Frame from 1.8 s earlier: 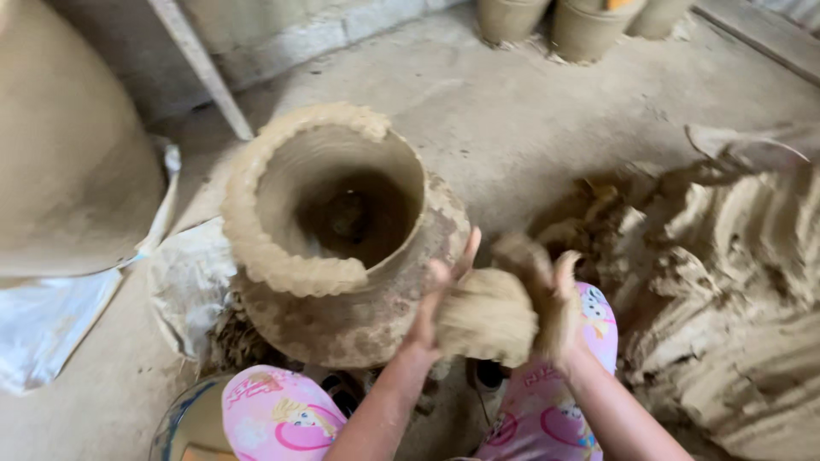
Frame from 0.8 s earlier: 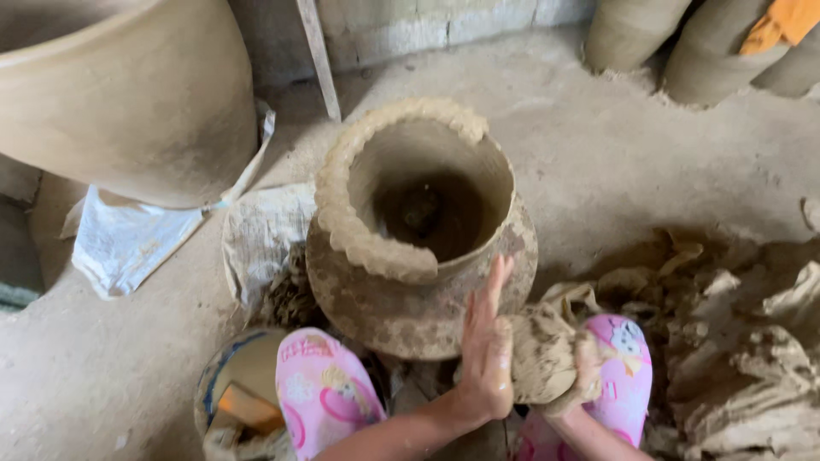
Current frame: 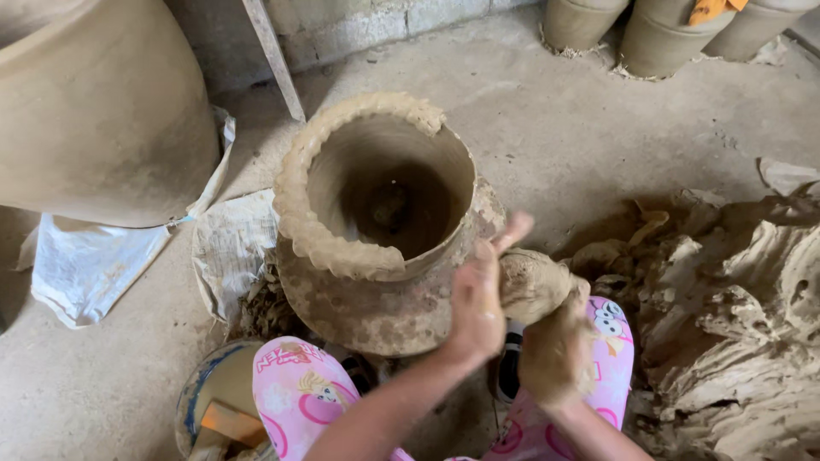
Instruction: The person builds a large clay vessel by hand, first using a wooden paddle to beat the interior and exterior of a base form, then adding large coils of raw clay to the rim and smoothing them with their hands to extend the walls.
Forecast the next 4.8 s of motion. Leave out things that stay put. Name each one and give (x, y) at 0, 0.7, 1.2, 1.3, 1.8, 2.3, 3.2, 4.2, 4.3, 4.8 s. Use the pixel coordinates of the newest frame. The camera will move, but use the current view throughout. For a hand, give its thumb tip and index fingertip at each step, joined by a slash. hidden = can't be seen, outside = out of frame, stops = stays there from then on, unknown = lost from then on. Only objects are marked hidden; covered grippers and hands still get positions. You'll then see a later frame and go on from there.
unfinished clay vessel: (375, 190) (375, 190) (375, 190) (375, 190) (375, 190) (375, 190) (375, 190) (375, 190) (375, 190) (361, 178)
thick roll of clay: (532, 289) (546, 311) (522, 304) (518, 304) (533, 312) (545, 304) (584, 299) (568, 299) (560, 295) (563, 210)
small handful of clay: hidden hidden (786, 412) (744, 408) (673, 455) outside hidden hidden hidden hidden
left hand: (484, 251)/(502, 214) (504, 237)/(553, 248) (495, 229)/(548, 249) (490, 229)/(547, 249) (514, 248)/(561, 270) (534, 243)/(573, 259) (542, 287)/(523, 226) (542, 260)/(535, 194) (557, 288)/(528, 225) (449, 270)/(449, 215)
right hand: (620, 285)/(563, 250) (588, 416)/(578, 358) (737, 417)/(782, 398) (711, 409)/(746, 391) (647, 456)/(667, 456) outside (679, 275)/(607, 241) (609, 291)/(571, 265) (571, 295)/(549, 276) (652, 178)/(610, 182)

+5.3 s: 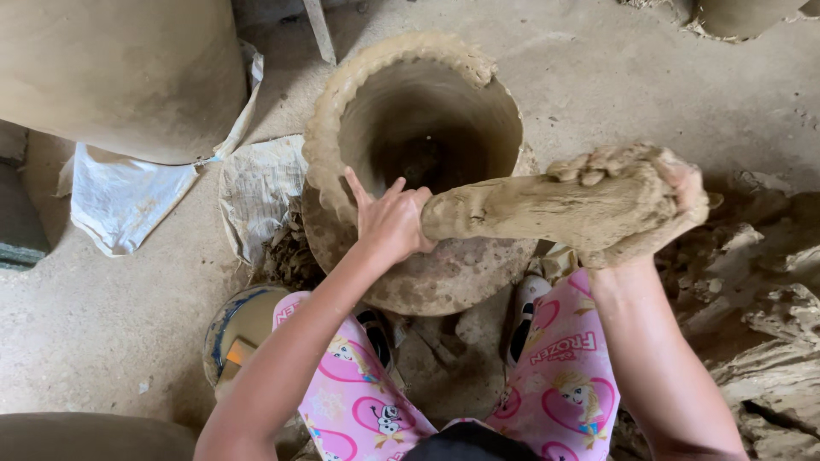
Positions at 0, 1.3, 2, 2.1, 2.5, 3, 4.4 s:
unfinished clay vessel: (415, 134) (401, 150) (404, 155) (402, 150) (397, 159) (399, 164) (403, 165)
round pottery turntable: (420, 243) (410, 253) (413, 259) stops
thick roll of clay: (557, 207) (462, 202) (438, 212) (438, 210) (431, 217) (427, 231) hidden
left hand: (428, 252)/(424, 204) (401, 258)/(393, 235) (413, 265)/(396, 227) (401, 257)/(395, 230) (394, 262)/(393, 226) (399, 260)/(391, 225) (402, 266)/(405, 220)
right hand: (685, 162)/(626, 171) (502, 158)/(474, 150) (425, 191)/(413, 157) (442, 164)/(437, 142) (453, 219)/(455, 169) (455, 218)/(442, 199) (588, 159)/(652, 123)

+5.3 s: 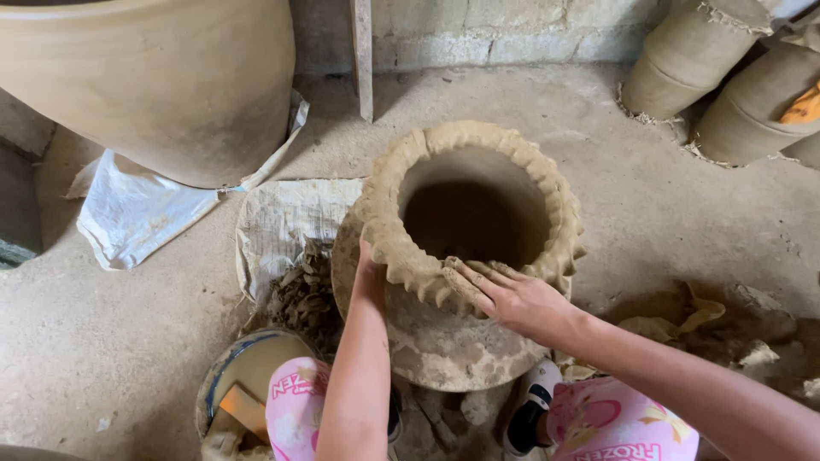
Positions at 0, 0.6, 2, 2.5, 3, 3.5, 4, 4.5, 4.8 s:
left hand: (380, 218)/(389, 211) (391, 224)/(403, 217) (378, 213)/(398, 202) (359, 208)/(385, 196) (392, 219)/(400, 199) (380, 219)/(386, 205) (394, 211)/(405, 201) (392, 232)/(399, 221) (391, 200)/(405, 195)
right hand: (509, 298)/(449, 269) (486, 288)/(458, 248) (489, 290)/(454, 246) (505, 302)/(457, 252) (497, 288)/(462, 248) (498, 282)/(464, 233) (497, 289)/(478, 240) (491, 282)/(478, 241) (472, 278)/(464, 240)

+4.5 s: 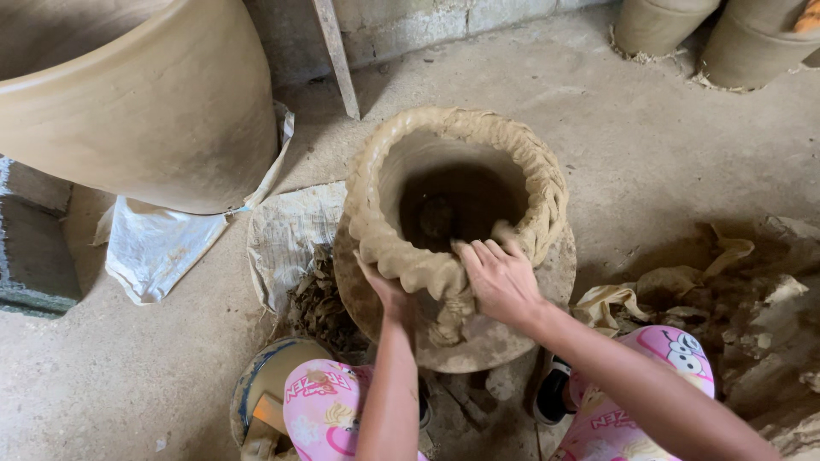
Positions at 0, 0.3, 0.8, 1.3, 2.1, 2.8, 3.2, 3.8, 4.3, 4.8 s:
left hand: (379, 241)/(387, 229) (375, 210)/(389, 202) (384, 240)/(394, 228) (370, 218)/(386, 212) (362, 232)/(375, 223) (376, 238)/(380, 224) (350, 227)/(374, 212) (358, 244)/(369, 225) (331, 218)/(359, 202) (342, 239)/(362, 218)
right hand: (479, 275)/(459, 238) (461, 274)/(446, 238) (452, 269)/(439, 234) (456, 278)/(437, 243) (481, 277)/(437, 239) (435, 298)/(416, 239) (473, 286)/(419, 262) (444, 287)/(418, 247) (473, 297)/(426, 252) (474, 295)/(432, 256)

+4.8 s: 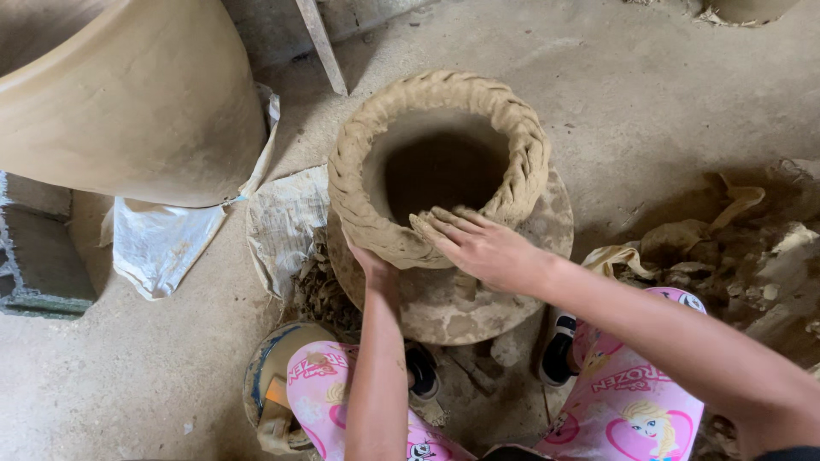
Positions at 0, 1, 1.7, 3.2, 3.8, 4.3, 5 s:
left hand: (340, 217)/(358, 193) (344, 223)/(356, 204) (339, 205)/(359, 187) (361, 206)/(379, 195) (376, 240)/(379, 222) (353, 195)/(376, 182) (362, 237)/(380, 215)
right hand: (476, 258)/(428, 224) (461, 272)/(423, 238) (444, 246)/(440, 228) (467, 247)/(447, 217) (459, 277)/(422, 240) (463, 243)/(438, 214) (463, 241)/(435, 213)

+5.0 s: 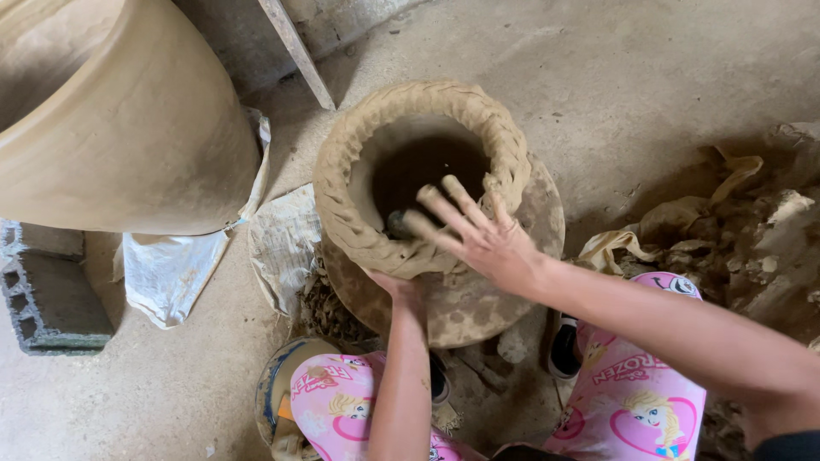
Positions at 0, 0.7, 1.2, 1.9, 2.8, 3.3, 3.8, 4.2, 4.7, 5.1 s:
unfinished clay vessel: (422, 179) (429, 172) (421, 176) (421, 170) (417, 172) (427, 190) (438, 186) (440, 186) (446, 175) (440, 181)
round pottery turntable: (443, 279) (448, 271) (446, 274) (448, 268) (455, 262) (468, 278) (480, 275) (479, 275) (486, 261) (484, 265)
left hand: (359, 254)/(374, 230) (317, 159)/(284, 151) (343, 194)/(311, 179) (332, 245)/(316, 246) (348, 209)/(315, 220) (373, 152)/(339, 142) (394, 131)/(367, 132) (399, 127)/(375, 112) (422, 109)/(396, 81) (413, 112)/(399, 97)
right hand: (450, 247)/(419, 223) (470, 238)/(438, 207) (474, 227)/(419, 234) (478, 239)/(425, 193) (467, 123)/(493, 84) (532, 126)/(562, 68) (512, 102)/(523, 90) (479, 178)/(521, 110) (500, 94)/(525, 51) (487, 160)/(531, 92)

